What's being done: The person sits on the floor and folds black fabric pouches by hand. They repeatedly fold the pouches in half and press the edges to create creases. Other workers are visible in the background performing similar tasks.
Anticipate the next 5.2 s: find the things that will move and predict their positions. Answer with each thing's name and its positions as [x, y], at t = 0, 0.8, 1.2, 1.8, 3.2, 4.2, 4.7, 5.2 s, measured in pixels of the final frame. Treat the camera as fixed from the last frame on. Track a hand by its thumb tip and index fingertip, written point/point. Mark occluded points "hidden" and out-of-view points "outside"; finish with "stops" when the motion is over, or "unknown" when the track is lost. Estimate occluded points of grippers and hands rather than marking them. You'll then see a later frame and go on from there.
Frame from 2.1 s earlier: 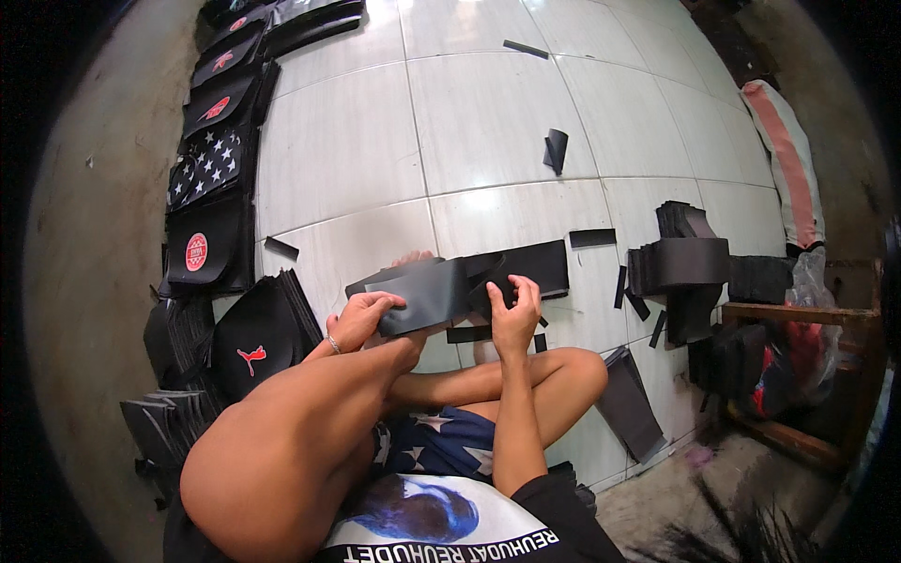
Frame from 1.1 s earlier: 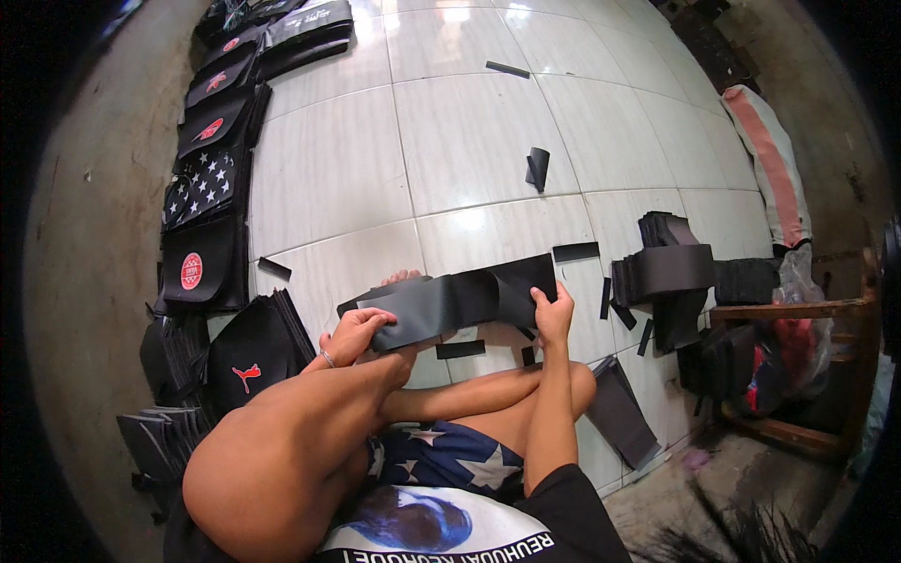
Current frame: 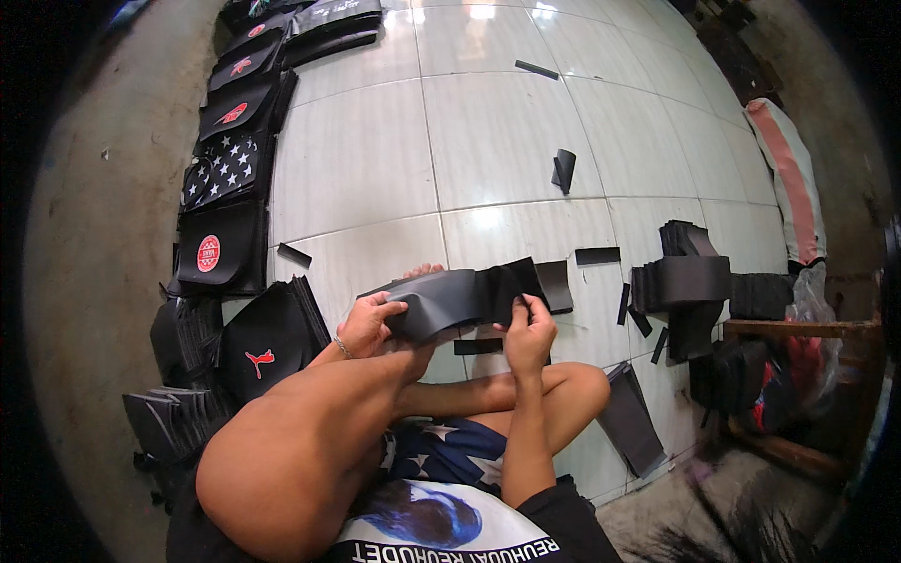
bundle of black fabric strips: [458, 297] [440, 292] [444, 304] [440, 301] [450, 294] [450, 293] [441, 293] [441, 295]
left hand: [403, 305]/[403, 295] [421, 309]/[424, 320] [400, 303]/[406, 314] [388, 302]/[392, 311] [406, 302]/[404, 310] [408, 307]/[405, 308] [398, 295]/[391, 303] [414, 310]/[407, 312]
right hand: [518, 298]/[514, 295] [423, 317]/[427, 323] [409, 334]/[416, 319] [490, 305]/[508, 286] [407, 317]/[413, 303] [415, 312]/[421, 306] [502, 286]/[500, 287] [424, 318]/[429, 301]

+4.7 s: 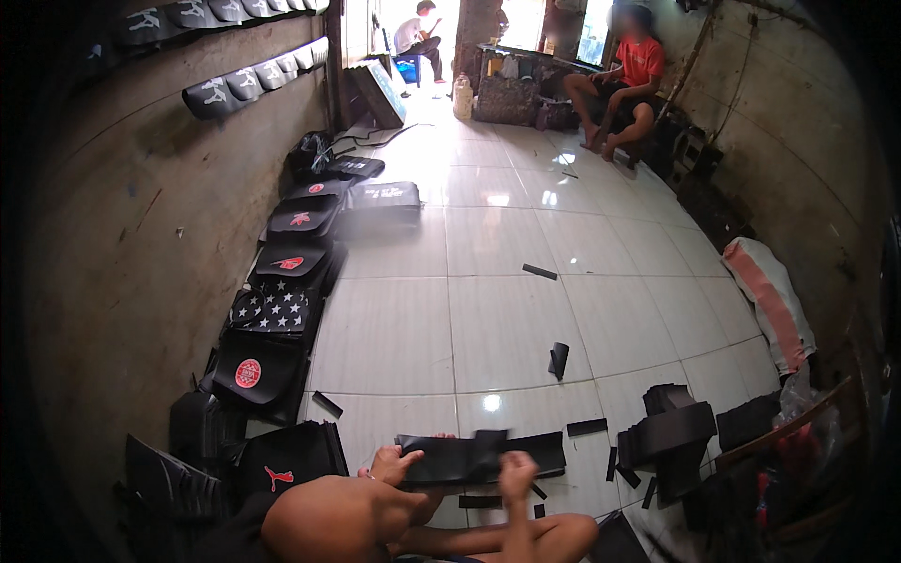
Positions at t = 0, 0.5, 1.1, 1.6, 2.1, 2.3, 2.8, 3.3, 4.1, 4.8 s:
bundle of black fabric strips: [453, 457] [454, 458] [444, 458] [452, 456] [464, 461] [451, 461] [458, 455] [456, 453] [470, 459] [473, 461]
left hand: [417, 454]/[409, 460] [429, 467]/[422, 469] [425, 464]/[414, 444] [425, 462]/[430, 456] [434, 466]/[440, 463] [432, 467]/[440, 464] [433, 464]/[440, 461] [435, 473]/[448, 478] [429, 461]/[429, 468] [432, 465]/[434, 465]
right hand: [505, 455]/[504, 456] [439, 472]/[444, 460] [465, 465]/[476, 455] [437, 472]/[445, 467] [567, 456]/[573, 454] [473, 464]/[483, 458] [449, 470]/[452, 464] [435, 470]/[440, 471] [561, 458]/[569, 456] [548, 461]/[557, 457]

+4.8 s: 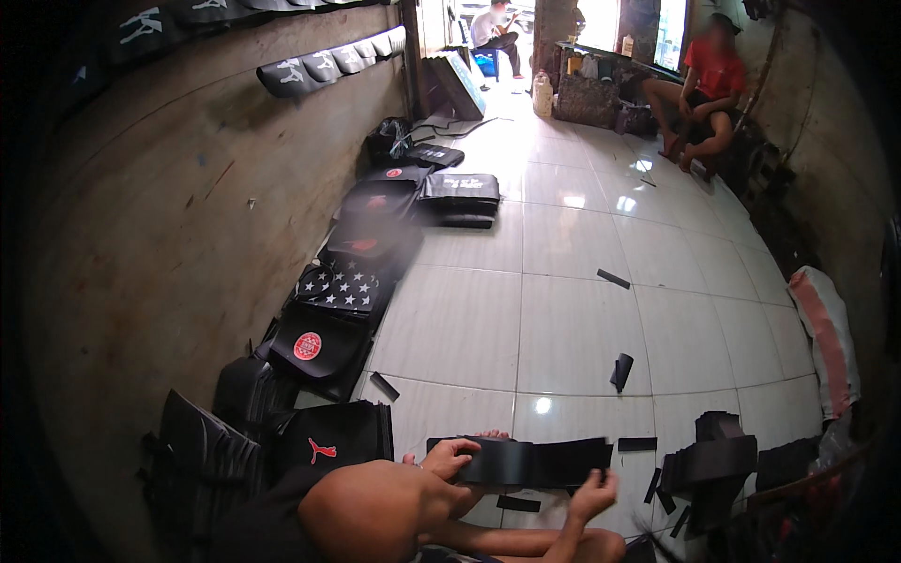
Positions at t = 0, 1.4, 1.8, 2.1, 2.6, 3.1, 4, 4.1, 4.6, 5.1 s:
bundle of black fabric strips: [518, 462] [481, 458] [486, 457] [483, 456] [484, 455] [486, 456] [488, 451] [490, 453] [484, 448] [497, 453]
left hand: [477, 459]/[479, 460] [434, 448]/[430, 446] [441, 450]/[425, 449] [443, 444]/[437, 451] [440, 464]/[438, 471] [427, 487]/[428, 493] [420, 480]/[424, 485] [421, 481]/[425, 486] [431, 452]/[435, 457] [455, 452]/[459, 450]
right hand: [592, 472]/[601, 470] [543, 465]/[547, 460] [482, 473]/[487, 465] [486, 473]/[491, 466] [491, 474]/[496, 467] [500, 470]/[503, 466] [499, 471]/[501, 467] [500, 470]/[503, 467] [501, 466]/[501, 462] [457, 462]/[473, 450]

